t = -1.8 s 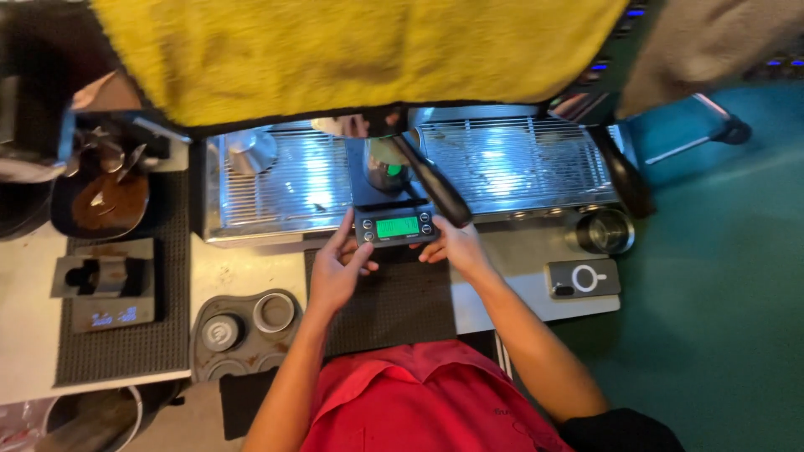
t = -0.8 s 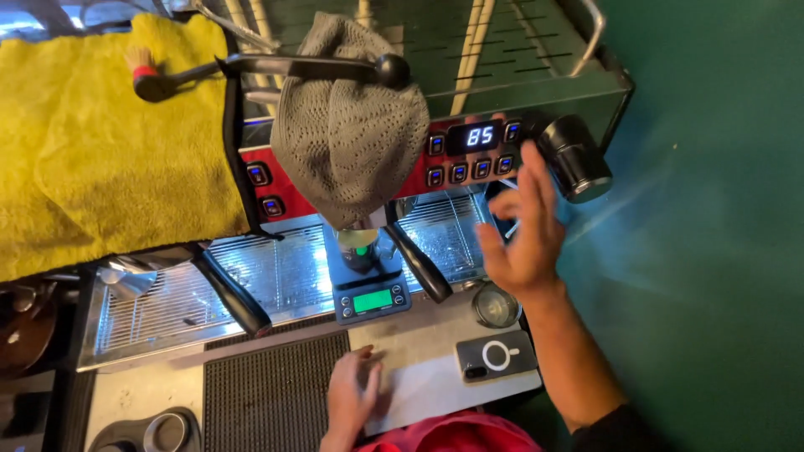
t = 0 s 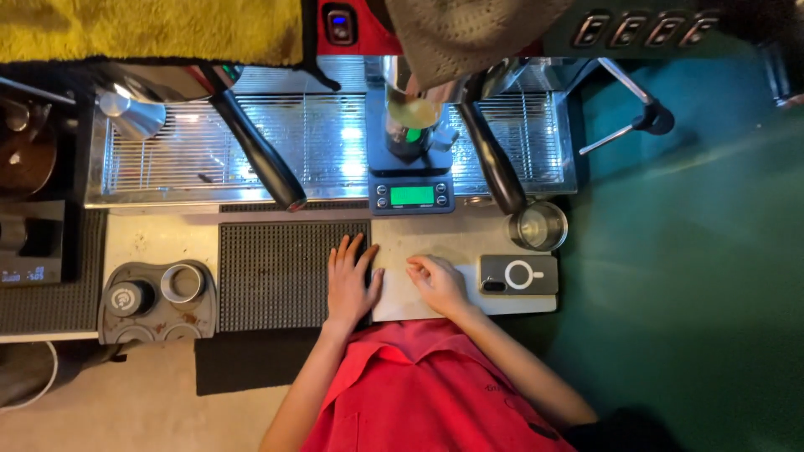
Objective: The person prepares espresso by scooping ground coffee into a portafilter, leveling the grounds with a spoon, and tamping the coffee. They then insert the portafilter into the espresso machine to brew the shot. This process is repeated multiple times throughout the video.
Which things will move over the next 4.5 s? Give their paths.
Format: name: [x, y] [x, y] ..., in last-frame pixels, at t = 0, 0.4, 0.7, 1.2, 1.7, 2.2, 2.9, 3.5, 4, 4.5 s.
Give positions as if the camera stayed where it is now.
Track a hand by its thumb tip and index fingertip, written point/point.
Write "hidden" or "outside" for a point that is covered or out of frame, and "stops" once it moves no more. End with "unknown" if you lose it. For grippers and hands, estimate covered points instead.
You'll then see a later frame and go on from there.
portafilter with black handle: [234, 116] [234, 116] [234, 116] [129, 106] [149, 110] [158, 234] outside [6, 387] outside outside
brown cleaning cloth: [19, 374] [19, 374] [19, 374] [19, 374] [19, 374] [19, 374] outside outside outside outside
left hand: [381, 270]/[377, 247] [380, 271]/[378, 249] [334, 267]/[329, 246] [212, 236]/[209, 218] [173, 291]/[186, 274] [104, 326]/[95, 316] outside outside outside/[6, 351] outside
right hand: [411, 269]/[411, 259] [408, 256]/[406, 254] [314, 174]/[306, 150] [110, 96]/[130, 86] [125, 110]/[144, 105] [165, 265]/[155, 253] [21, 391]/outside [13, 407]/[11, 399] [1, 398]/outside outside

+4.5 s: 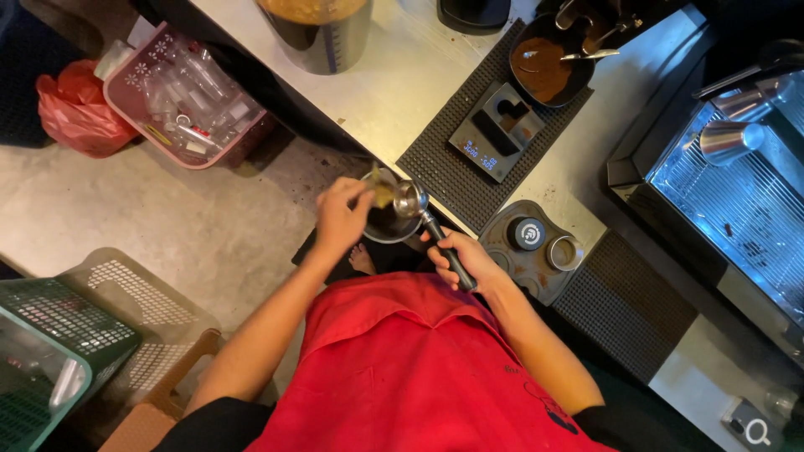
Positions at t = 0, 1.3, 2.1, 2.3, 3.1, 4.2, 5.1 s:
portafilter with black handle: [431, 226] [401, 223] [516, 284] [580, 323] [575, 189] [554, 119] [554, 119]
brown cleaning cloth: [378, 191] [352, 185] [385, 200] stops
metal dosing ring: [565, 249] [565, 249] [565, 249] [574, 251] [560, 156] [526, 93] [526, 93]
metal spoon: [587, 55] [587, 55] [587, 55] [587, 55] [587, 55] hidden [569, 67]
left hand: [372, 193]/[371, 190] [344, 195]/[346, 199] [488, 236]/[504, 212] [555, 274]/[594, 251] [508, 169]/[534, 89] [458, 122]/[462, 85] [458, 119]/[457, 79]
right hand: [440, 244]/[423, 238] [405, 244]/[406, 212] [508, 290]/[509, 291] [572, 327]/[573, 326] [566, 187]/[571, 176] [587, 25]/outside [598, 65]/[590, 64]

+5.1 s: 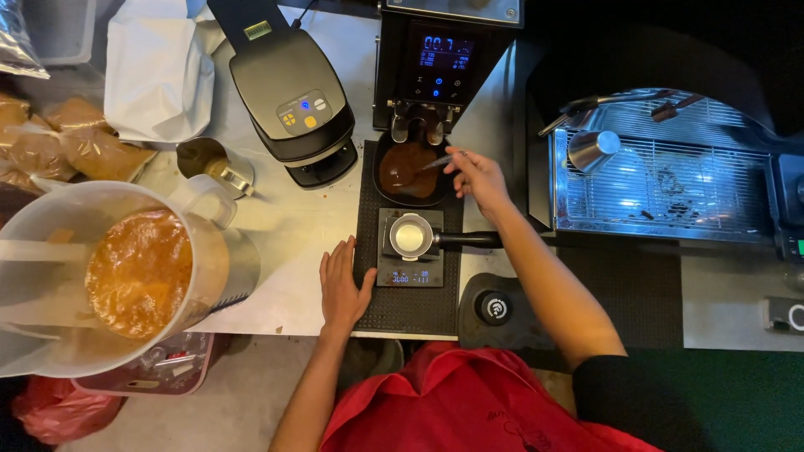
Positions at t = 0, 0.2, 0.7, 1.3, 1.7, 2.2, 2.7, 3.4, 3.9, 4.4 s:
metal spoon: [433, 164] [435, 177] [447, 156] [453, 163] [449, 177] [452, 210] [467, 168] [455, 167] [442, 173] [453, 236]
right hand: [455, 155]/[448, 152] [452, 180]/[442, 172] [465, 158]/[453, 150] [481, 162]/[468, 159] [475, 171]/[463, 169] [504, 195]/[488, 193] [493, 175]/[481, 168] [488, 165]/[477, 166] [476, 167]/[465, 167] [488, 242]/[478, 234]

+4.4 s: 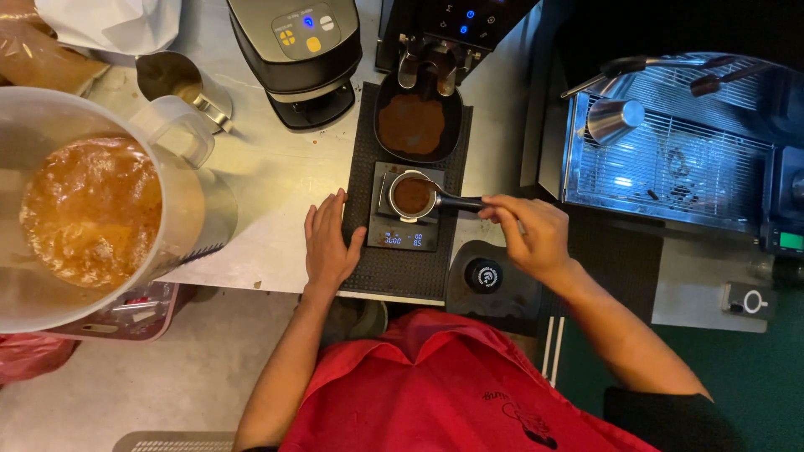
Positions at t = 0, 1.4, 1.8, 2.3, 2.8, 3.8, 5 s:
portafilter with black handle: [452, 202] [452, 202] [452, 202] [452, 202] [452, 202] [450, 203] [534, 358]
metal dosing ring: [412, 195] [412, 195] [412, 195] [412, 195] [412, 195] [412, 195] [534, 328]
metal spoon: [456, 200] [466, 196] [468, 132] [437, 131] [463, 188] [442, 126] [442, 126]
left hand: [365, 225]/[341, 191] [366, 225]/[341, 191] [365, 226]/[341, 192] [366, 226]/[341, 191] [366, 226]/[342, 191] [367, 226]/[342, 191] [536, 352]/[557, 312]
right hand: [493, 209]/[483, 200] [510, 202]/[496, 194] [501, 135]/[490, 134] [481, 131]/[467, 126] [519, 191]/[505, 186] [444, 184]/[464, 217] [521, 356]/[510, 367]

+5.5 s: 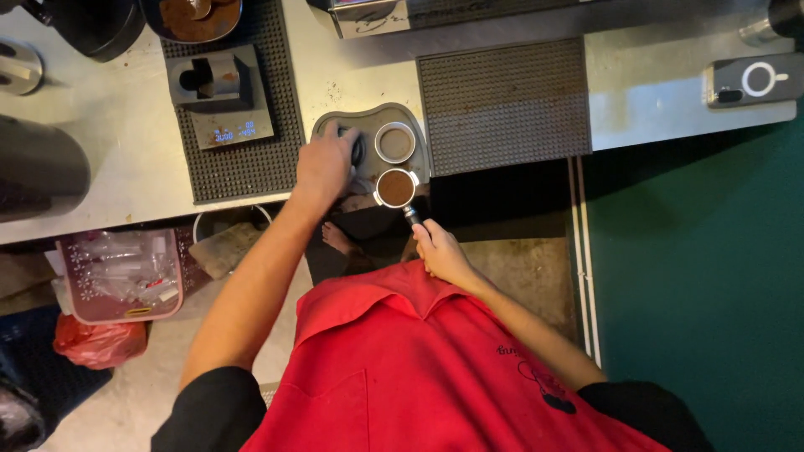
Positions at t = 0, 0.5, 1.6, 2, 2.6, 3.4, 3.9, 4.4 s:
portafilter with black handle: [412, 217] [414, 217] [414, 218] [412, 212] [172, 111] [44, 11] [58, 13] [114, 85]
round black coffee distributor with logo: [348, 146] [381, 187] [394, 187] [338, 147] [346, 146] stops
left hand: [352, 170]/[356, 136] [383, 213]/[388, 167] [400, 215]/[414, 180] [350, 169]/[346, 131] [175, 181]/[137, 145] [203, 152]/[171, 125] [203, 153]/[171, 126] [213, 154]/[186, 123]
right hand: [417, 227]/[416, 241] [419, 226]/[417, 240] [418, 225]/[417, 241] [421, 225]/[424, 241] [197, 122]/[217, 151] [37, 29]/[74, 44] [54, 34]/[82, 45] [119, 110]/[148, 127]

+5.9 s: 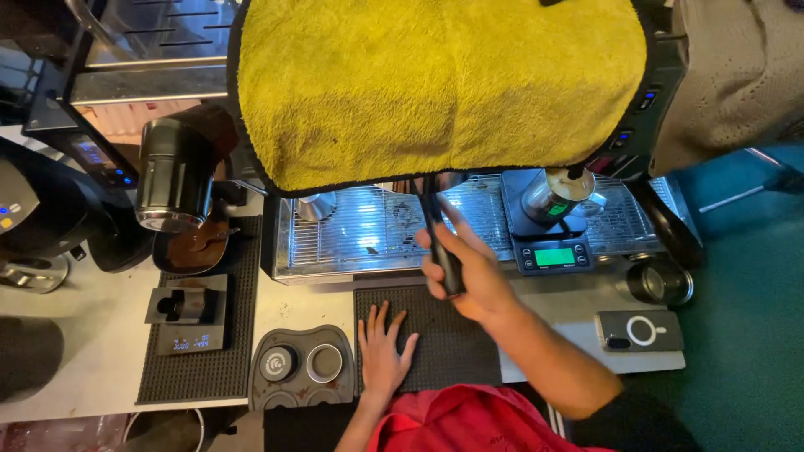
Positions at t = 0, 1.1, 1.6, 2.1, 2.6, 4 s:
black digital scale with green display: [549, 234] [549, 234] [549, 234] [549, 234] [543, 233] [406, 245]
steel pitcher with handle: [558, 193] [558, 193] [558, 193] [558, 193] [565, 194] [407, 217]
portafilter with black handle: [430, 203] [454, 198] stops
left hand: [415, 333]/[404, 311] [458, 345]/[457, 320] [525, 326]/[507, 300] [518, 321]/[505, 301] [524, 271]/[502, 242] [419, 329]/[414, 308]
right hand: [440, 230]/[435, 199] [511, 344]/[508, 339] [613, 312]/[608, 301] outside [589, 240]/[583, 221] [569, 230]/[611, 184]

